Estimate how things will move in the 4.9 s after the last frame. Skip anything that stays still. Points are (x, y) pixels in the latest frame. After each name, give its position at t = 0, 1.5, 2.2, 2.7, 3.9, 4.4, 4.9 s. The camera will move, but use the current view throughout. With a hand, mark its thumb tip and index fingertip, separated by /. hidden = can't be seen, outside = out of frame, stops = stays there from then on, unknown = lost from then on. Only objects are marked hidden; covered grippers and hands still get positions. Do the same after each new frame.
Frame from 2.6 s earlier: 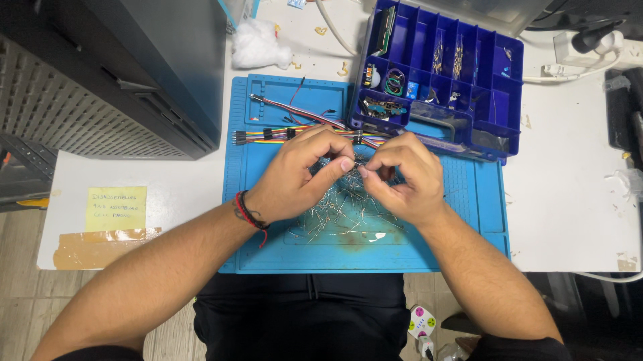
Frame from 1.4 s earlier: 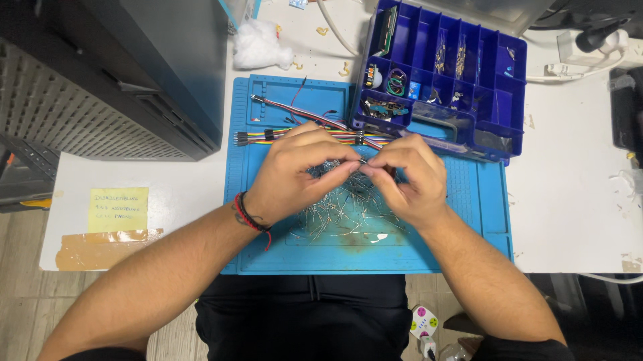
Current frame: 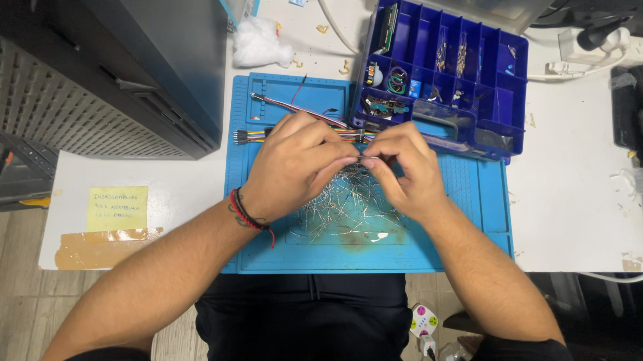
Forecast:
thin wire-lead resistor: (360, 157) (360, 161) (361, 161) (361, 163) (352, 159) (353, 157) (468, 68)
left hand: (352, 158)/(355, 153) (352, 161)/(351, 160) (351, 162)/(356, 161) (351, 165)/(362, 161) (349, 159)/(358, 151) (349, 158)/(359, 150) (340, 139)/(348, 130)
right hand: (367, 156)/(367, 152) (366, 158)/(368, 157) (369, 157)/(368, 158) (369, 158)/(366, 159) (344, 181)/(362, 129) (343, 176)/(360, 129) (453, 97)/(491, 35)

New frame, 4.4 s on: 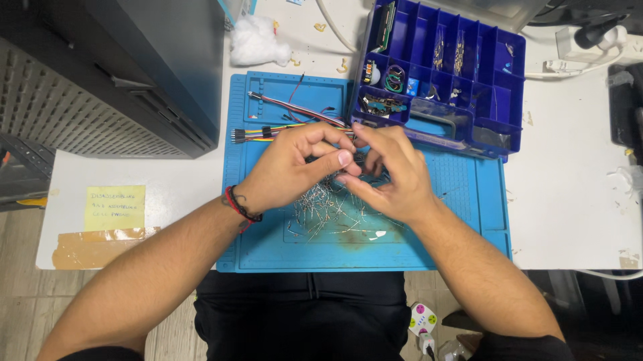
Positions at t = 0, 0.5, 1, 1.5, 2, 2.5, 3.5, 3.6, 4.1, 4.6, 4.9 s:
thin wire-lead resistor: (351, 155) (465, 67) hidden hidden hidden hidden hidden hidden hidden hidden hidden
left hand: (347, 157)/(356, 148) (338, 137)/(345, 128) (337, 136)/(342, 127) (344, 192)/(344, 167) (341, 162)/(342, 158) (341, 161)/(346, 157) (348, 156)/(355, 151) (348, 156)/(354, 154) (345, 154)/(350, 153) (354, 160)/(355, 155) (351, 157)/(353, 154)
right hand: (341, 174)/(357, 128) (450, 96)/(488, 33) (453, 60)/outside (378, 124)/(411, 150) (362, 154)/(370, 146) (354, 155)/(355, 151) (361, 153)/(365, 157) (359, 154)/(364, 156) (357, 154)/(359, 154) (357, 157)/(359, 155) (355, 160)/(360, 158)

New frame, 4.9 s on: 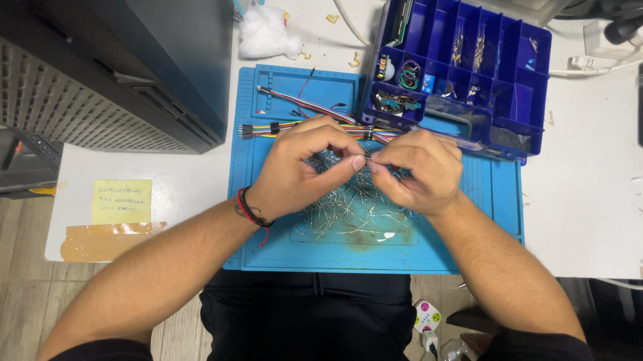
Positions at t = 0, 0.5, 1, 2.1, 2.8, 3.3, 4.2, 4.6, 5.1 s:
thin wire-lead resistor: (368, 158) (348, 156) (359, 163) (362, 151) (365, 150) (363, 151) (363, 151) (360, 144) (358, 144)
left hand: (362, 158)/(364, 155) (352, 154)/(348, 156) (352, 157)/(351, 161) (349, 144)/(356, 147) (352, 149)/(362, 148) (354, 152)/(364, 147) (351, 151)/(360, 148) (352, 143)/(361, 139) (354, 150)/(359, 140)
right hand: (366, 161)/(371, 158) (384, 160)/(393, 162) (364, 166)/(370, 154) (365, 146)/(363, 148) (373, 146)/(371, 148) (370, 144)/(366, 146) (369, 147)/(366, 148) (351, 164)/(373, 116) (346, 165)/(364, 116)

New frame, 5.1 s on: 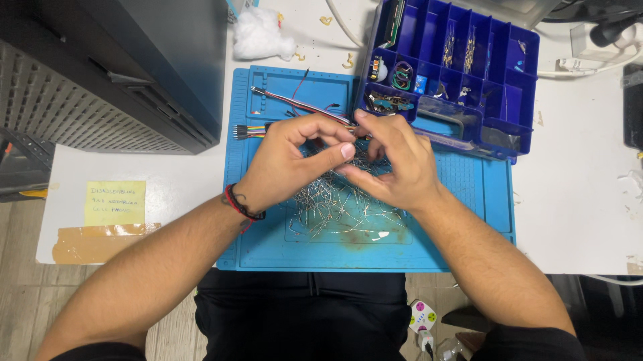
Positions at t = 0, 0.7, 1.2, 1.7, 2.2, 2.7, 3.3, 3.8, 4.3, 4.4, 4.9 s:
thin wire-lead resistor: (352, 143) (352, 147) (478, 36) hidden hidden hidden hidden hidden hidden hidden hidden
small blue component: hidden hidden hidden hidden hidden hidden (400, 206) (397, 208) (397, 201) (396, 200) (396, 193)
left hand: (348, 149)/(353, 140) (351, 155)/(353, 144) (344, 135)/(347, 126) (349, 148)/(353, 138) (357, 204)/(372, 174) (355, 191)/(354, 173) (358, 183)/(358, 169) (358, 184)/(357, 169) (357, 184)/(357, 170) (357, 184)/(357, 170) (372, 202)/(375, 173)
right hand: (340, 165)/(358, 116) (339, 168)/(356, 118) (459, 60)/(505, 1) (480, 54)/(500, 88) (405, 125)/(434, 145) (416, 116)/(452, 135) (404, 214)/(401, 195) (401, 213)/(403, 205) (401, 214)/(406, 207) (402, 218)/(404, 206) (399, 203)/(405, 186)

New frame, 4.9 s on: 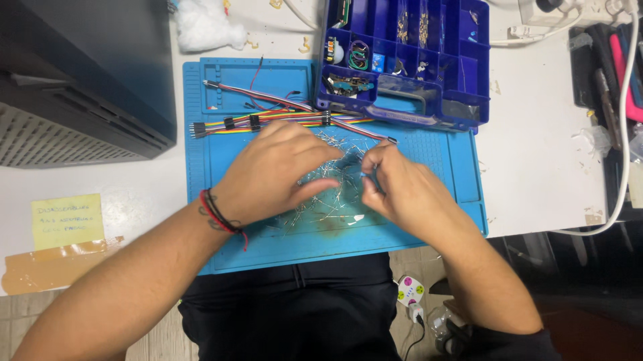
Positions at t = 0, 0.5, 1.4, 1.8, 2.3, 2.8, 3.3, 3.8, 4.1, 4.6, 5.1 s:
small blue component: (365, 175) (344, 164) hidden hidden hidden hidden hidden hidden hidden hidden hidden
small blue component: hidden (336, 165) (325, 147) (320, 138) (323, 139) (322, 136) (435, 35) hidden hidden hidden hidden
left hand: (339, 187)/(339, 157) (330, 164)/(328, 165) (318, 140)/(316, 116) (315, 138)/(315, 117) (317, 138)/(320, 130) (309, 134)/(316, 130) (312, 129)/(306, 121) (316, 144)/(310, 133) (327, 164)/(324, 149) stops
right hand: (369, 185)/(372, 167) (347, 175)/(356, 156) (486, 20)/(494, 9) (342, 145)/(343, 112) (326, 134)/(325, 134) (328, 129)/(327, 132) (438, 36)/(440, 34) (476, 31)/(498, 37) (505, 60)/(521, 63) (423, 179)/(421, 175) (424, 177)/(429, 174)

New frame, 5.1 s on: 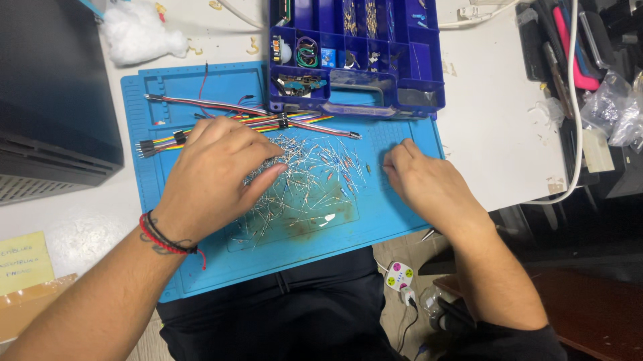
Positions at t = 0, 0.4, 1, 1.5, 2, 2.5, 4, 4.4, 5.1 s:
small wire-lead diode: hidden hidden hidden hidden (345, 159) (348, 161) (394, 99) hidden hidden
left hand: (283, 170)/(279, 159) (282, 170)/(275, 161) (281, 171)/(276, 162) (281, 169)/(277, 160) (282, 169)/(276, 160) (282, 170)/(274, 157) (265, 145)/(259, 146) (266, 147)/(262, 147) (289, 195)/(272, 163)
right hand: (389, 170)/(395, 165) (361, 168)/(364, 151) (437, 62)/(435, 47) (361, 174)/(359, 169) (355, 163)/(347, 156) (364, 161)/(361, 168) (400, 101)/(397, 99) (402, 73)/(403, 61) (302, 157)/(297, 150)

